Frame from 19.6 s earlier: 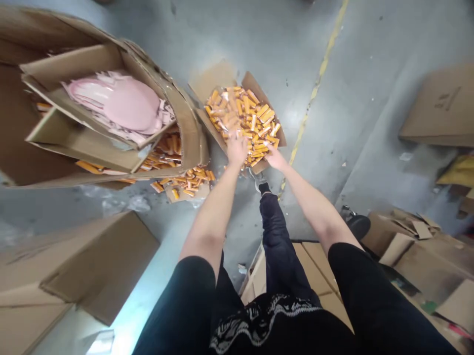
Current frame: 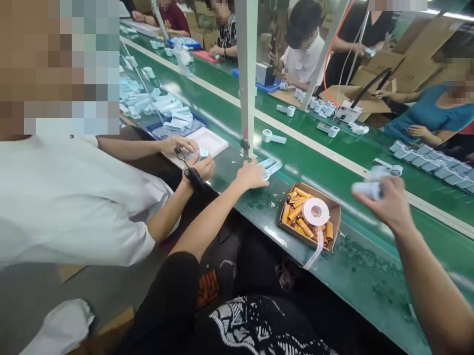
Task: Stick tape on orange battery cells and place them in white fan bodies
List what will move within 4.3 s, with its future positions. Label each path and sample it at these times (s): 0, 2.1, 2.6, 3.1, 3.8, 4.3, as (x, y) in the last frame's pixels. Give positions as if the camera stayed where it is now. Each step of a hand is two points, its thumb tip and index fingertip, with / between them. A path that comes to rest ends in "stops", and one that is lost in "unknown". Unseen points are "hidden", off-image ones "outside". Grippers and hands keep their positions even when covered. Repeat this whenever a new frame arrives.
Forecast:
white fan body: (267, 168) (229, 168) stops
bunch of white fan bodies: (373, 184) (262, 186) stops
white fan body: hidden hidden hidden (439, 285) (259, 158) (260, 162)
left hand: (269, 184)/(266, 168) (231, 229)/(226, 228) (232, 227)/(227, 227) (227, 231)/(227, 227) (222, 232)/(222, 232) (259, 244)/(264, 240)
right hand: (330, 186)/(337, 174) (278, 180)/(274, 183) (396, 290)/(420, 286) (416, 285)/(440, 266) (266, 170)/(254, 162) (324, 192)/(333, 205)

